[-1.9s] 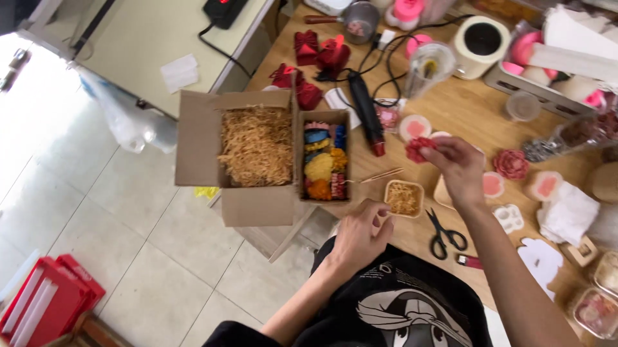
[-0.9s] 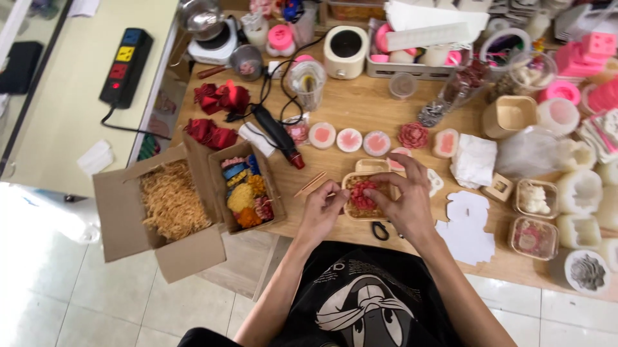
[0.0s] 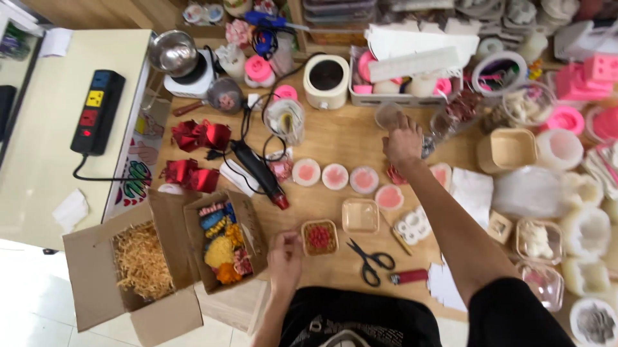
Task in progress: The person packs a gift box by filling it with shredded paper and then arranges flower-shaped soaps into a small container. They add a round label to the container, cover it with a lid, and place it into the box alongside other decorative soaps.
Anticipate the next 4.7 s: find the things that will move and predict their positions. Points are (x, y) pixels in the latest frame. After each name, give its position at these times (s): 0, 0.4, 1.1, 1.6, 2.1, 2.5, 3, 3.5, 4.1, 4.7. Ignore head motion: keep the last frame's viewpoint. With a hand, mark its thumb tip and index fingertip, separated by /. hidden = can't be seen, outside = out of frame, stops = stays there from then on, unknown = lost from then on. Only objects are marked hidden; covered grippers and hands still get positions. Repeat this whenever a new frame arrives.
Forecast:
small clear cup of labels: (388, 116) (374, 136) (331, 304) (321, 312) (304, 291) (327, 303) (329, 312) (322, 279) (326, 211) (322, 213)
round clear cup lid: (388, 114) (374, 134) (336, 286) (328, 289) (390, 262) (389, 265) (387, 267) (385, 271) (385, 271) hidden
round kraft label: hidden hidden hidden hidden hidden hidden (338, 304) (361, 272) (422, 250) (351, 256)
left hand: (299, 239)/(295, 236) (315, 221)/(314, 212) (303, 251)/(348, 251) (303, 253)/(335, 249) (283, 259)/(312, 254) (312, 264)/(337, 256) (312, 275)/(339, 261) (309, 252)/(327, 245) (321, 197)/(315, 195) (313, 243)/(311, 245)
right hand: (385, 141)/(389, 127) (379, 145)/(373, 135) (328, 307)/(330, 306) (318, 325)/(320, 316) (392, 272)/(395, 268) (365, 288)/(369, 278) (336, 297)/(337, 285) (375, 266)/(369, 266) (441, 244)/(430, 247) (361, 258)/(363, 253)

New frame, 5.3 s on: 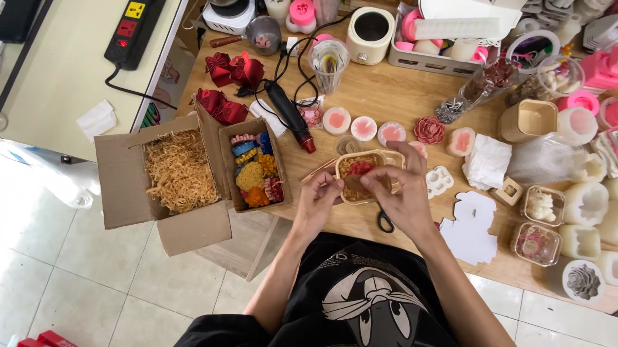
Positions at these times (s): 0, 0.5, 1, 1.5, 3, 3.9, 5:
red flower-shaped soap: (361, 171) (373, 184) (372, 183) (378, 181) (415, 160) (409, 180) (373, 182)
small square kraft container: (364, 177) (375, 186) (374, 185) (384, 181) (435, 149) (424, 180) (388, 179)
round kraft label: (377, 181) (388, 163) (378, 182) (381, 182) (419, 159) (415, 180) (374, 182)
cream dried grass sprig: hidden hidden hidden hidden (487, 128) (432, 150) (384, 158)
left hand: (340, 181)/(341, 190) (350, 183)/(344, 170) (351, 184)/(348, 158) (354, 184)/(353, 160) (392, 156)/(391, 141) (384, 175)/(384, 153) (348, 183)/(355, 164)
right hand: (365, 183)/(369, 175) (400, 161)/(402, 154) (385, 175)/(393, 171) (412, 175)/(415, 158) (496, 135)/(497, 117) (443, 161)/(442, 141) (484, 191)/(487, 179)

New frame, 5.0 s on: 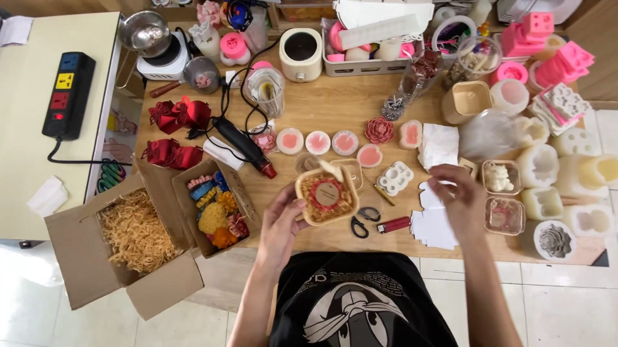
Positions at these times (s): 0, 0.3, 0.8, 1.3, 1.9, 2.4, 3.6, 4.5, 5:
red flower-shaped soap: (325, 195) (353, 195) (361, 196) (370, 198) (387, 187) (392, 189) (381, 197) (375, 199) (375, 200)
small square kraft container: (326, 195) (355, 198) (363, 197) (372, 197) (388, 186) (392, 187) (384, 197) (379, 199) (377, 200)
round kraft label: (327, 194) (357, 195) (364, 196) (372, 199) (389, 188) (394, 190) (385, 199) (378, 198) (379, 202)
cream dried grass sprig: (331, 170) (358, 169) hidden hidden (407, 178) (409, 176) hidden hidden hidden
clear square plastic lid: hidden hidden hidden hidden (484, 143) (505, 135) (386, 195) (379, 195) (377, 197)
left hand: (302, 201)/(306, 181) (328, 200)/(330, 180) (335, 197)/(337, 178) (344, 196)/(345, 178) (362, 182)/(369, 168) (366, 187)/(371, 168) (360, 197)/(362, 174) (343, 186)/(375, 179) (341, 188)/(376, 176)
right hand: (432, 180)/(432, 169) (374, 188)/(364, 174) (382, 184)/(370, 172) (397, 190)/(379, 174) (480, 156)/(479, 153) (544, 134)/(532, 127) (399, 162)/(402, 161) (363, 235)/(377, 167) (353, 235)/(371, 165)

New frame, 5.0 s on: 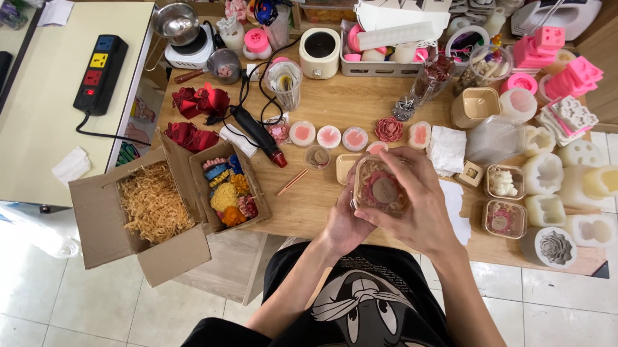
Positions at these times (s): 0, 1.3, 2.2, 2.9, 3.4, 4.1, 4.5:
right hand: (358, 217)/(379, 151) (355, 217)/(374, 154) (359, 213)/(384, 147) (365, 213)/(386, 145) (362, 212)/(383, 145) (382, 197)/(397, 143) (407, 161)/(398, 159)

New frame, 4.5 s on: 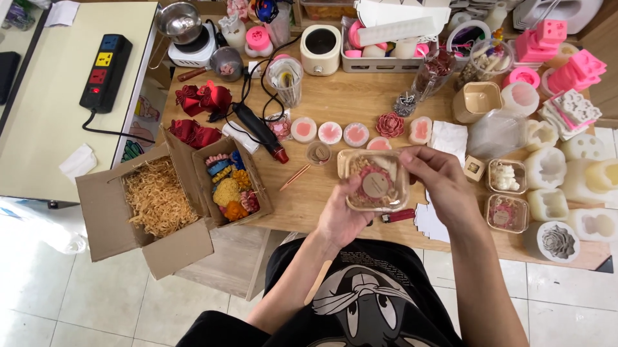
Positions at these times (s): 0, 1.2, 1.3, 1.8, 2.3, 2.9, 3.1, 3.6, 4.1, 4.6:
red flower-shaped soap: (373, 183) (384, 164) (384, 164) (390, 168) (361, 156) (348, 92) (346, 89) (344, 84) stops
small square kraft container: (376, 181) (386, 164) (386, 164) (391, 168) (362, 153) (347, 91) (345, 89) stops
round kraft label: (375, 184) (393, 162) (393, 163) (399, 167) (367, 158) (351, 94) (348, 91) (347, 86) stops
clear square plastic lid: (376, 180) (387, 162) (387, 162) (392, 166) (363, 151) (348, 89) (346, 87) stops
small square kraft container: (345, 162) (345, 162) (345, 162) (345, 162) (345, 162) (345, 162) (345, 162) (345, 162) (353, 160) (225, 173)
left hand: (353, 177)/(376, 169) (359, 185)/(376, 153) (360, 185)/(376, 154) (357, 184)/(383, 157) (347, 149)/(356, 145) (342, 84)/(338, 88) (338, 84)/(325, 89) (297, 186)/(300, 190) (222, 219)/(222, 215) (165, 231)/(173, 212)
right hand: (406, 158)/(397, 156) (373, 193)/(378, 145) (373, 193)/(380, 145) (376, 201)/(387, 147) (393, 183)/(413, 136) (420, 155)/(425, 141) (421, 150)/(425, 138) (372, 162)/(372, 160) (346, 181)/(351, 173) (242, 200)/(244, 193)

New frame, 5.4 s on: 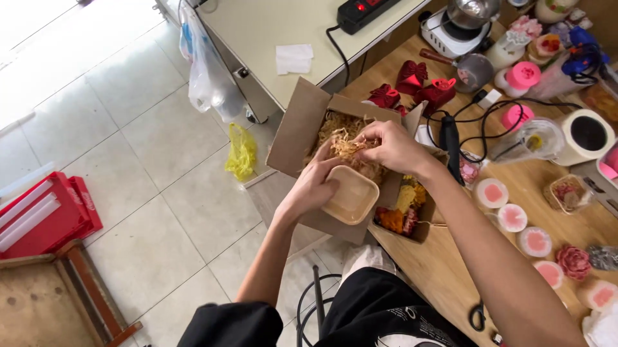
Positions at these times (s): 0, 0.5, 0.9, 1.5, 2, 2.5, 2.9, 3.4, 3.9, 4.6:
small square kraft container: (349, 195) (338, 184) (361, 184) (374, 196) (333, 166) (396, 160) (514, 246) (590, 324) (563, 324) (549, 317)
bunch of shredded paper: (350, 147) (409, 139) (417, 141) (437, 138) (449, 123) (517, 132) (553, 233) (589, 321) (557, 315) (542, 310)
left hand: (333, 183)/(346, 163) (325, 166)/(327, 159) (349, 172)/(356, 167) (366, 177)/(393, 166) (320, 149)/(319, 150) (383, 138)/(381, 119) (509, 190)/(490, 209) (612, 301)/(583, 276) (540, 309)/(559, 285) (526, 299)/(550, 272)
right hand: (357, 157)/(354, 143) (424, 130)/(413, 120) (433, 130)/(419, 122) (454, 127)/(439, 118) (465, 116)/(469, 114) (542, 121)/(533, 105) (558, 246)/(572, 220) outside (614, 337)/outside (599, 306)/(597, 283)

